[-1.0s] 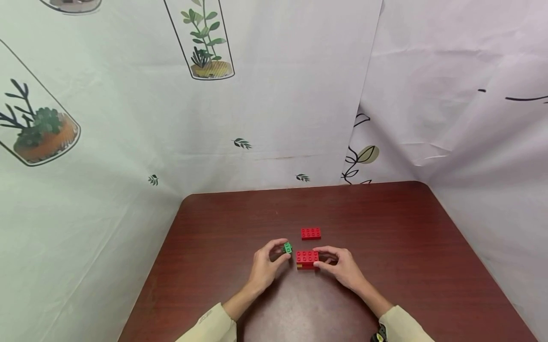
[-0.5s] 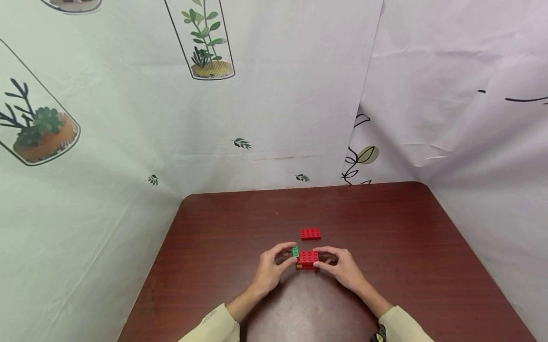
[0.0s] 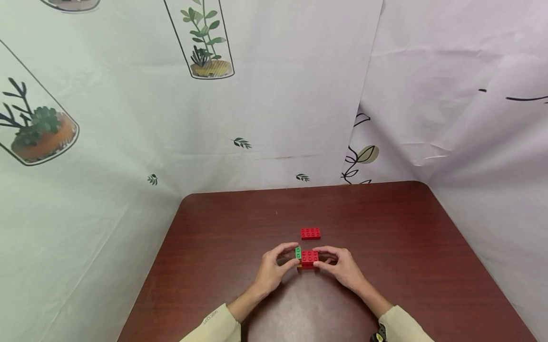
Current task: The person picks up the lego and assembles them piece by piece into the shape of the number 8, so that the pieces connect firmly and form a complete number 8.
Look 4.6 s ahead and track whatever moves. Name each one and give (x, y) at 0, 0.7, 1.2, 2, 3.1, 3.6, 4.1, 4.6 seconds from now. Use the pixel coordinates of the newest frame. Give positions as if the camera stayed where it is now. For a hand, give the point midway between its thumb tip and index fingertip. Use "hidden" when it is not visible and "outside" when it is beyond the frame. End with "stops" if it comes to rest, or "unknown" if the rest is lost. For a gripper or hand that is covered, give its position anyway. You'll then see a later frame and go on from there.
right hand: (310, 261) (310, 261) (310, 261) (310, 261) (292, 244) (289, 245) (287, 247) (285, 250)

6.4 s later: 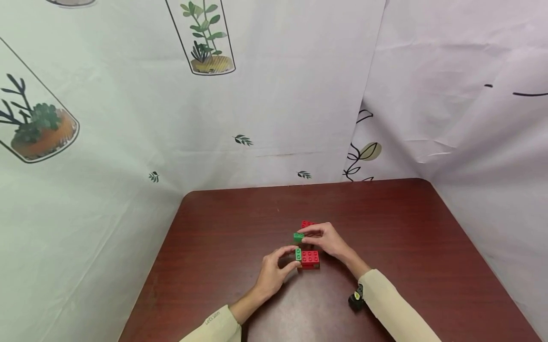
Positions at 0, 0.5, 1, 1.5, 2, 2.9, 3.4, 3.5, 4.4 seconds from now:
small green lego brick: (299, 237) (309, 240) (314, 246) (317, 249) stops
right hand: (297, 240) (307, 243) (313, 251) (315, 256) (315, 258) (311, 257) stops

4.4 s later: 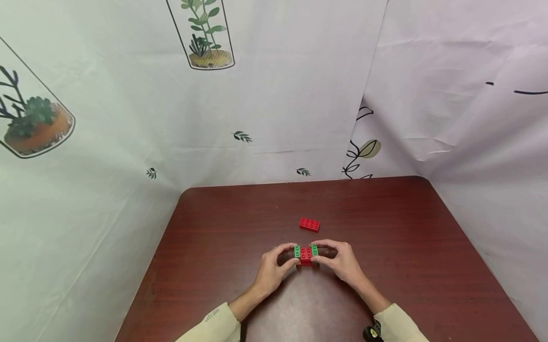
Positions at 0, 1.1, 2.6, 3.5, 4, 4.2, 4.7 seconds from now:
left hand: (295, 257) (295, 258) (295, 259) (292, 240) (295, 224) (297, 222) (299, 222)

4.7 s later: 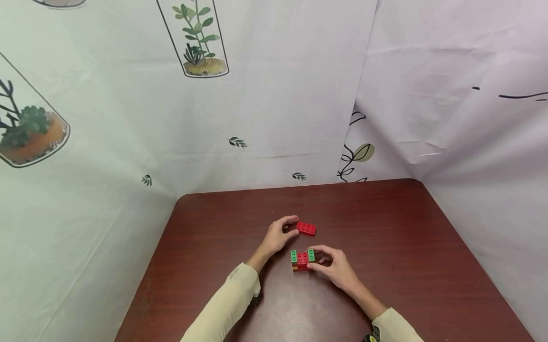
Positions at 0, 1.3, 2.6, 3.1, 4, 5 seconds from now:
wide red lego brick: (306, 229) (305, 233) (304, 240) (302, 250) stops
left hand: (295, 226) (296, 233) (293, 242) (291, 253) (290, 257) (290, 258)

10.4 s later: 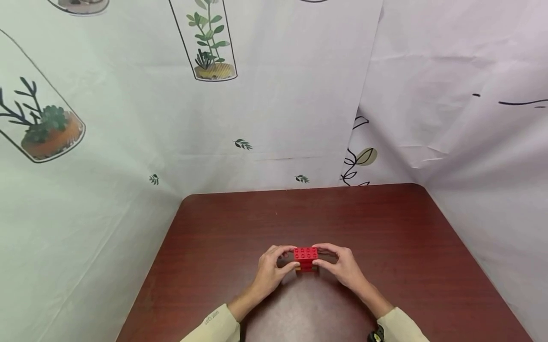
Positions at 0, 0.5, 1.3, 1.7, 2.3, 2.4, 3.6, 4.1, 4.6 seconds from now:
small green lego brick: hidden hidden hidden (297, 260) (295, 250) (295, 248) (294, 238) stops
small green lego brick: hidden hidden hidden (314, 259) (312, 249) (312, 247) (309, 237) stops
wide red lego brick: (306, 254) (305, 253) (306, 254) (305, 250) (303, 241) (304, 239) (302, 231) stops
red lego stack with yellow and green bricks: (307, 267) (306, 267) (306, 267) (306, 267) (305, 261) (305, 260) (304, 251) stops
left hand: (294, 260) (293, 261) (292, 264) (293, 261) (291, 254) (291, 252) (291, 245) stops
right hand: (309, 258) (312, 260) (312, 262) (312, 261) (311, 253) (310, 252) (308, 244) stops

